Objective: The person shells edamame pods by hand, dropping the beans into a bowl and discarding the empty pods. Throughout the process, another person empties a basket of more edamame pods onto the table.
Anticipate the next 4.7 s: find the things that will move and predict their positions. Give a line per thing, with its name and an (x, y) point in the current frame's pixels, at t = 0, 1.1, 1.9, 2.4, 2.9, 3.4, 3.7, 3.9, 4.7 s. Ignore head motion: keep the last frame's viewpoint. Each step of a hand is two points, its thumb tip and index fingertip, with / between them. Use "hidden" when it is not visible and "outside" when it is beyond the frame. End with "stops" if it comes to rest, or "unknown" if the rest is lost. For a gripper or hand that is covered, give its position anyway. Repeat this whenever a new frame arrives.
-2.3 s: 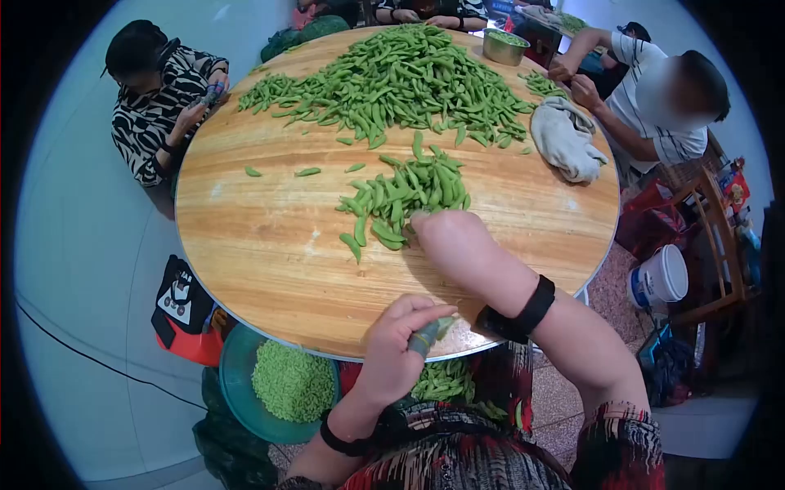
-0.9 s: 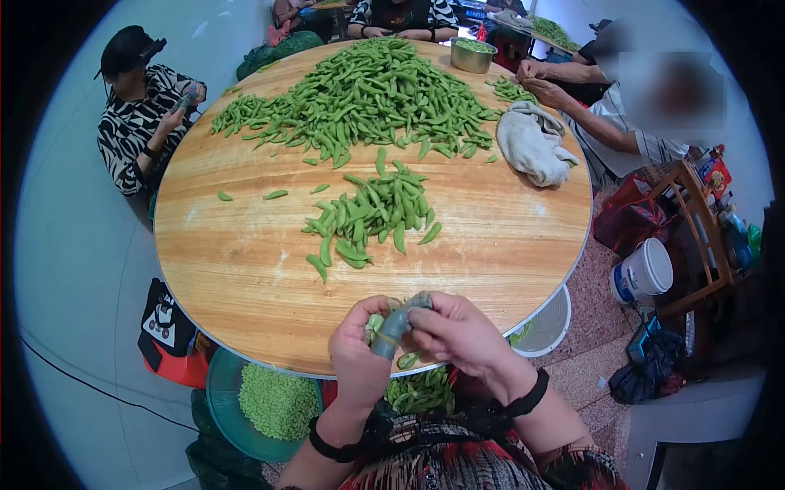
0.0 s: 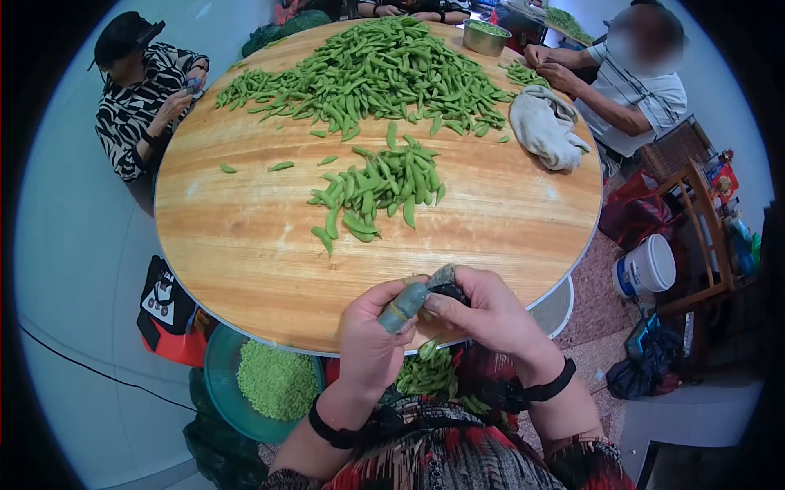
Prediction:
green edamame pod: hidden hidden (433, 209) (407, 287) (404, 309) hidden hidden hidden hidden
green edamame pod: hidden hidden hidden hidden hidden hidden hidden (425, 269) (418, 315)
left hand: (414, 309)/(418, 279) (411, 286)/(412, 263) (412, 303)/(419, 282) (392, 284)/(399, 270) (395, 311)/(396, 298) (409, 319)/(425, 297) (419, 321)/(424, 295) (407, 307)/(410, 277) (405, 314)/(409, 302)
right hand: (430, 298)/(438, 309) (424, 272)/(428, 294) (452, 205)/(459, 196) (419, 281)/(424, 299) (416, 300)/(419, 321) (412, 206)/(424, 201) (432, 221)/(440, 215) (433, 270)/(437, 284) (429, 309)/(429, 329)

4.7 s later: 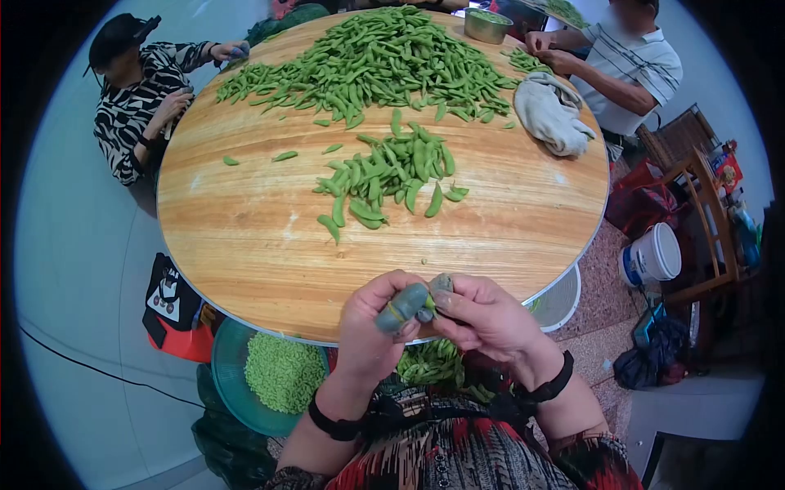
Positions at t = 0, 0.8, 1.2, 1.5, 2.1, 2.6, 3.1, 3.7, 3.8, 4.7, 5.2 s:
green edamame pod: (434, 201) (434, 209) (416, 249) (416, 249) (416, 249) (416, 249) (416, 249) (416, 249) (416, 249) (414, 247) (413, 289)
small green edamame pod: (460, 191) (460, 191) (460, 191) (460, 191) (460, 191) (445, 232) (425, 301) (440, 320) (434, 304) hidden hidden
green edamame pod: hidden (450, 207) (429, 280) (432, 289) (419, 292) hidden hidden hidden hidden hidden hidden
left hand: (416, 300)/(419, 288) (438, 299)/(437, 267) (414, 282)/(418, 264) (418, 281)/(424, 274) (411, 295)/(408, 274) (436, 318)/(437, 272) (402, 295)/(403, 291) (429, 333)/(424, 312) (437, 324)/(432, 295) (347, 260)/(355, 236) (391, 277)/(398, 272)
right hand: (440, 295)/(440, 316) (461, 214)/(477, 211) (441, 281)/(444, 303) (447, 290)/(448, 312) (431, 287)/(430, 302) (453, 225)/(465, 225) (445, 296)/(443, 326) (447, 316)/(439, 330) (445, 307)/(436, 319) (440, 272)/(449, 253) (438, 288)/(437, 315)

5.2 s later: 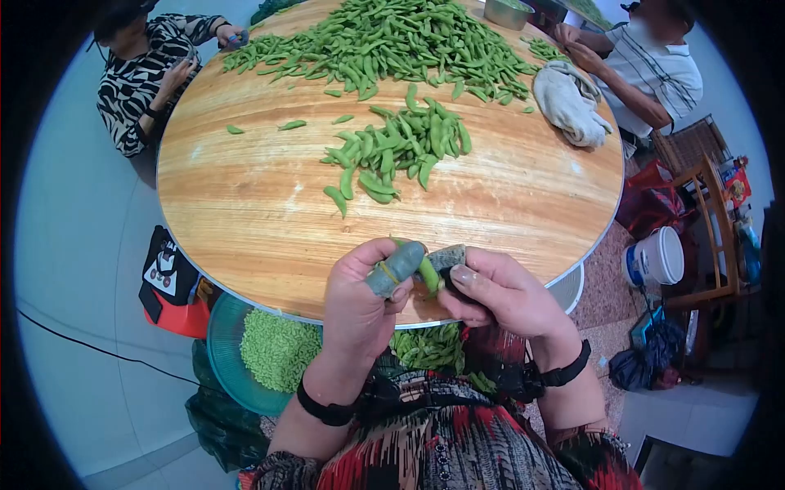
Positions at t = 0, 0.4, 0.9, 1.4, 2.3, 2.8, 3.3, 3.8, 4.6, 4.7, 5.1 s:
green edamame pod: (426, 269) (435, 296) (418, 244) (411, 234) (425, 251) (396, 250) hidden hidden hidden hidden hidden
green edamame pod: (337, 200) (337, 200) (337, 200) (337, 200) (337, 200) (337, 200) (339, 201) (385, 266) (411, 273) (417, 271) (386, 271)
left hand: (403, 255)/(412, 250) (419, 276)/(422, 281) (418, 248)/(416, 230) (400, 247)/(408, 218) (416, 257)/(431, 254) (375, 274)/(384, 250) (253, 352)/(247, 335) (364, 270)/(367, 244) (426, 278)/(428, 269) (434, 281)/(437, 263) (370, 282)/(384, 255)
right hand: (455, 270)/(451, 299) (450, 288)/(442, 305) (438, 245)/(444, 253) (415, 252)/(430, 253) (438, 298)/(441, 293) (401, 268)/(416, 272) (341, 200)/(340, 194) (381, 264)/(392, 280) (436, 291)/(439, 308) (442, 282)/(445, 294) (417, 200)/(425, 200)

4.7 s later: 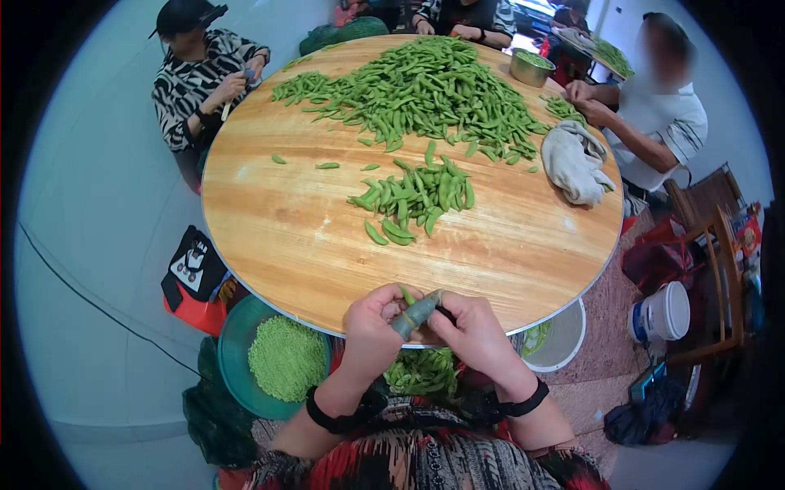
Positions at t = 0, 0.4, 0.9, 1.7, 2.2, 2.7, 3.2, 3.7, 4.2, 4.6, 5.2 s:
green edamame pod: (411, 300) (386, 298) hidden hidden hidden hidden hidden hidden hidden hidden hidden
green edamame pod: hidden hidden hidden (381, 235) (381, 235) (381, 235) (382, 234) (410, 293) (410, 298) (402, 282) (405, 257)
green edamame pod: hidden hidden (417, 283) (413, 288) (419, 318) (416, 295) (396, 307) hidden hidden hidden hidden
left hand: (420, 308)/(424, 294) (371, 303)/(385, 284) (407, 294)/(408, 266) (411, 300)/(409, 287) (409, 308)/(413, 308) (413, 311)/(415, 282) (387, 312)/(396, 283) (405, 293)/(411, 272) (410, 298)/(412, 292) (420, 286)/(416, 272) (413, 272)/(417, 253)
right hand: (426, 310)/(429, 320) (415, 243)/(422, 244) (425, 281)/(432, 286) (436, 303)/(431, 324) (430, 310)/(422, 324) (432, 292)/(427, 307) (400, 249)/(412, 242) (424, 300)/(423, 303) (431, 299)/(424, 314) (430, 294)/(431, 307) (417, 282)/(425, 281)

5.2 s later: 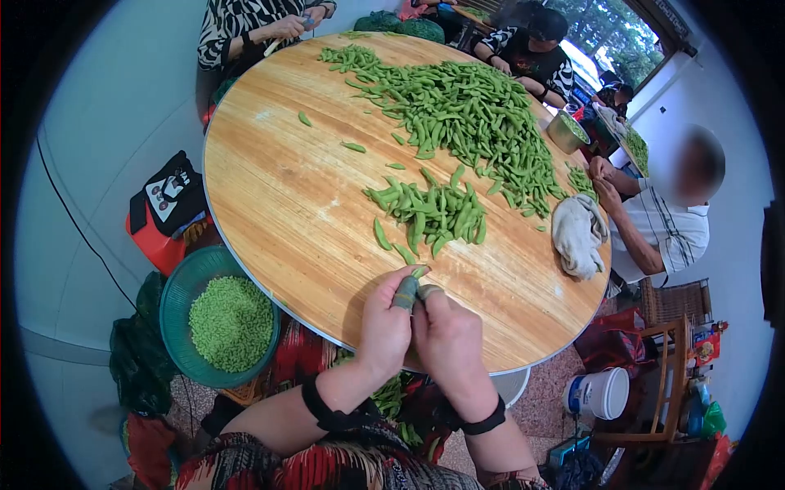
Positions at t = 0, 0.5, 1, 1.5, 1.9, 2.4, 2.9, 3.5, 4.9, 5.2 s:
green edamame pod: (381, 234) (381, 234) (381, 234) (381, 234) (381, 234) (381, 234) (381, 234) (400, 272) (408, 292) hidden
green edamame pod: (406, 255) (406, 255) (406, 255) (402, 256) (403, 316) (400, 331) (388, 310) hidden hidden hidden
green edamame pod: (418, 273) (435, 315) (421, 313) hidden hidden hidden hidden hidden hidden hidden
left hand: (417, 289)/(425, 271) (433, 307)/(444, 267) (380, 298)/(384, 276) (217, 287)/(218, 264) (388, 306)/(399, 290) (400, 317)/(405, 321) (380, 314)/(394, 301) (394, 323)/(405, 309) (400, 299)/(413, 284) (416, 336)/(430, 324)
right hand: (420, 302)/(429, 304) (448, 282)/(444, 282) (450, 289)/(447, 283) (409, 268)/(427, 266) (416, 316)/(409, 327) (415, 327)/(408, 344) (409, 308)/(400, 331) (415, 289)/(418, 290) (438, 268)/(443, 282) (446, 274)/(457, 265)

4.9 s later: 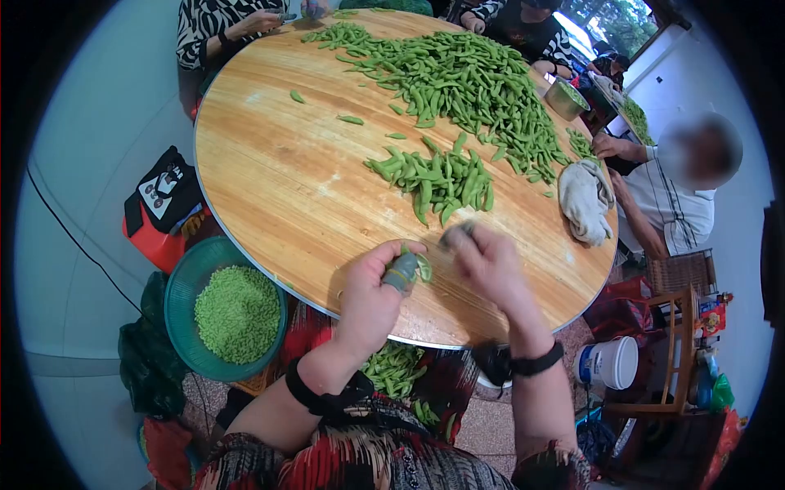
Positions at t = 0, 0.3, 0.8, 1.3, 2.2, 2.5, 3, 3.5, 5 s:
green edamame pod: hidden (442, 239) (440, 278) (441, 286) (436, 263) (443, 273) (450, 270) (442, 306) hidden
left hand: (412, 271)/(425, 254) (431, 309)/(445, 296) (435, 271)/(441, 257) (434, 275)/(435, 272) (436, 285)/(442, 264) (428, 293)/(451, 253) (442, 291)/(451, 253) (438, 290)/(458, 252) (429, 262)/(437, 261)
right hand: (450, 236)/(455, 251) (457, 243)/(467, 233) (463, 292)/(457, 316) (459, 298)/(448, 316) (449, 275)/(447, 289) (452, 274)/(457, 277) (455, 275)/(451, 278) (458, 277)/(449, 279) (459, 293)/(449, 310)

